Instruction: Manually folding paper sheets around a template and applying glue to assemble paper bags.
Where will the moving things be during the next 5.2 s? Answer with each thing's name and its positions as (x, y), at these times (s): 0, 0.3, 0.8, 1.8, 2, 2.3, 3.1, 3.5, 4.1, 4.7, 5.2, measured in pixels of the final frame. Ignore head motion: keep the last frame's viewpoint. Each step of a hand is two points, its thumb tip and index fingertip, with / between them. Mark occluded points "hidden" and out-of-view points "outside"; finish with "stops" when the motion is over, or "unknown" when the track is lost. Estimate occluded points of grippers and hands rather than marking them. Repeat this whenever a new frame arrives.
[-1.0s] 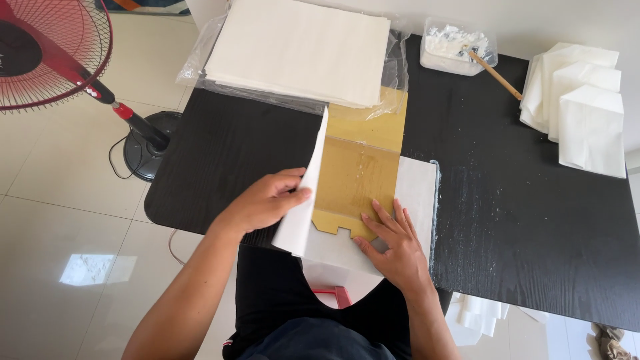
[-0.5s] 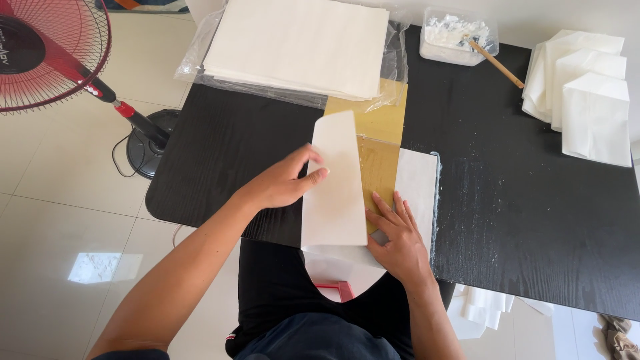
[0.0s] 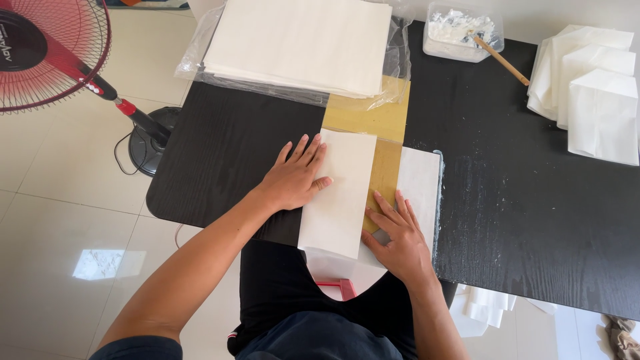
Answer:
white paper sheet: (356, 205) (360, 202) (363, 205) (364, 202) (366, 202) (368, 201) (369, 202) (371, 203) (368, 204) (358, 200) (357, 198)
left hand: (331, 177)/(322, 148) (340, 175)/(331, 144) (350, 169)/(342, 139) (347, 193)/(341, 164) (339, 215)/(333, 179) (329, 264)/(318, 207) (326, 213)/(332, 193) (363, 210)/(357, 160) unknown
right hand: (359, 232)/(365, 210) (360, 233)/(364, 210) (362, 233)/(365, 210) (358, 207)/(372, 199) (360, 208)/(370, 201) (359, 204)/(376, 203) (360, 202)/(375, 196) (390, 168)/(417, 144) (424, 191)/(427, 199) (379, 184)/(380, 195) (376, 180)/(373, 197)

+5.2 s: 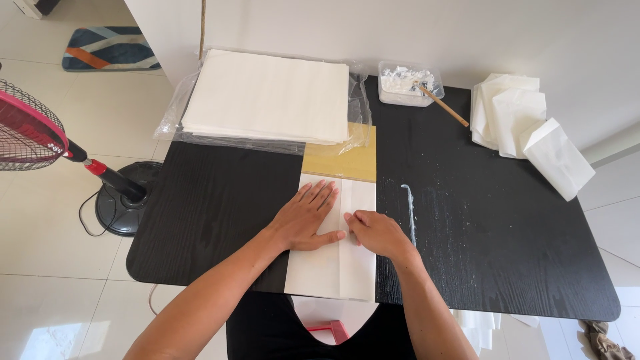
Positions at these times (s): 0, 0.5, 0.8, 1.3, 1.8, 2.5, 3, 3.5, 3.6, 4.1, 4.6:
left hand: (346, 237)/(339, 195) (353, 255)/(348, 204) (351, 255)/(347, 204) unknown
right hand: (349, 218)/(349, 235) (359, 231)/(355, 231) (364, 244)/(365, 221) (363, 294)/(368, 244) (364, 303)/(369, 254) (367, 210)/(366, 191) (364, 299)/(363, 246) (297, 279)/(291, 244) (293, 285)/(286, 251) (304, 318)/(301, 280) (392, 286)/(405, 265)

